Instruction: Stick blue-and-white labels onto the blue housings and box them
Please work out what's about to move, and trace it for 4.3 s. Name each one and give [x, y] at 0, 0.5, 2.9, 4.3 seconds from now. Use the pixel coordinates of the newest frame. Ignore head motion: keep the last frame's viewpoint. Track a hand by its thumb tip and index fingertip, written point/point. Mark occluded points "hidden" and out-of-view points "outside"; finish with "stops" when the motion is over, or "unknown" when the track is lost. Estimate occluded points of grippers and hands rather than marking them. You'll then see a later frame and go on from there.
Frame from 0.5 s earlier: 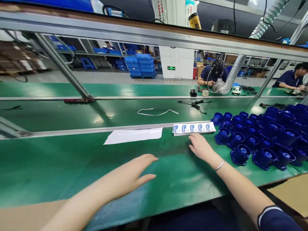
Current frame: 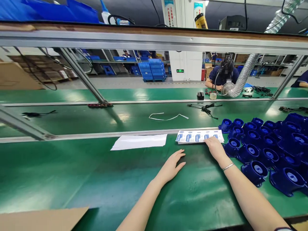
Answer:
strip of blue-and-white labels: [200, 137] [202, 138] [210, 180] [197, 186]
left hand: [185, 163]/[187, 156] [182, 161]/[185, 159] [172, 214]/[177, 215] [169, 192]/[169, 200]
right hand: [206, 143]/[204, 143] [206, 144]/[205, 147] [208, 207]/[194, 208] [189, 192]/[193, 194]

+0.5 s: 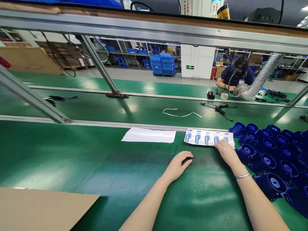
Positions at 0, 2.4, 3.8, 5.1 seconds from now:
strip of blue-and-white labels: [209, 138] [215, 183] [202, 187] [197, 184]
left hand: [191, 161]/[194, 158] [179, 215]/[183, 215] [177, 191]/[177, 199] [174, 188]/[172, 197]
right hand: [216, 146]/[214, 148] [216, 213]/[202, 212] [197, 194]/[201, 197] [205, 185]/[209, 190]

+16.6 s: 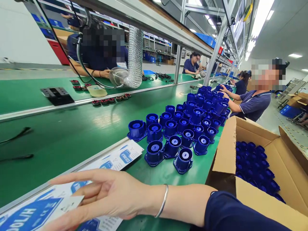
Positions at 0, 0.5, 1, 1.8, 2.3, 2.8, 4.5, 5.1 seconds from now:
blue-and-white label sticker: [41, 213] [69, 218] outside outside outside outside outside outside
right hand: [39, 227]/[37, 204] outside/[61, 218] outside outside outside outside outside outside

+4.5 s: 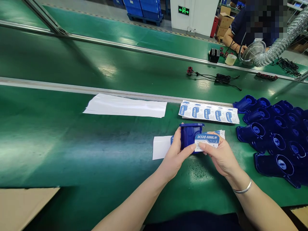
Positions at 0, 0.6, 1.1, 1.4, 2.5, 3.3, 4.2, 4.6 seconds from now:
blue plastic housing: [191, 137] [190, 137] [190, 138] [188, 139] [188, 134] [191, 137] [193, 139] [200, 149]
blue-and-white label sticker: [206, 142] [206, 141] [206, 141] [202, 144] [196, 141] [195, 142] [190, 143] [198, 152]
left hand: [196, 144]/[188, 124] [197, 144]/[184, 123] [196, 142]/[184, 122] [191, 136]/[183, 124] [187, 133]/[187, 128] [186, 133]/[190, 138] [183, 132]/[193, 137] [193, 138]/[206, 143]
right hand: [200, 144]/[203, 140] [199, 144]/[203, 141] [199, 145]/[202, 140] [197, 146]/[199, 142] [205, 144]/[204, 156] [201, 143]/[209, 156] [196, 146]/[205, 155] [216, 140]/[204, 128]

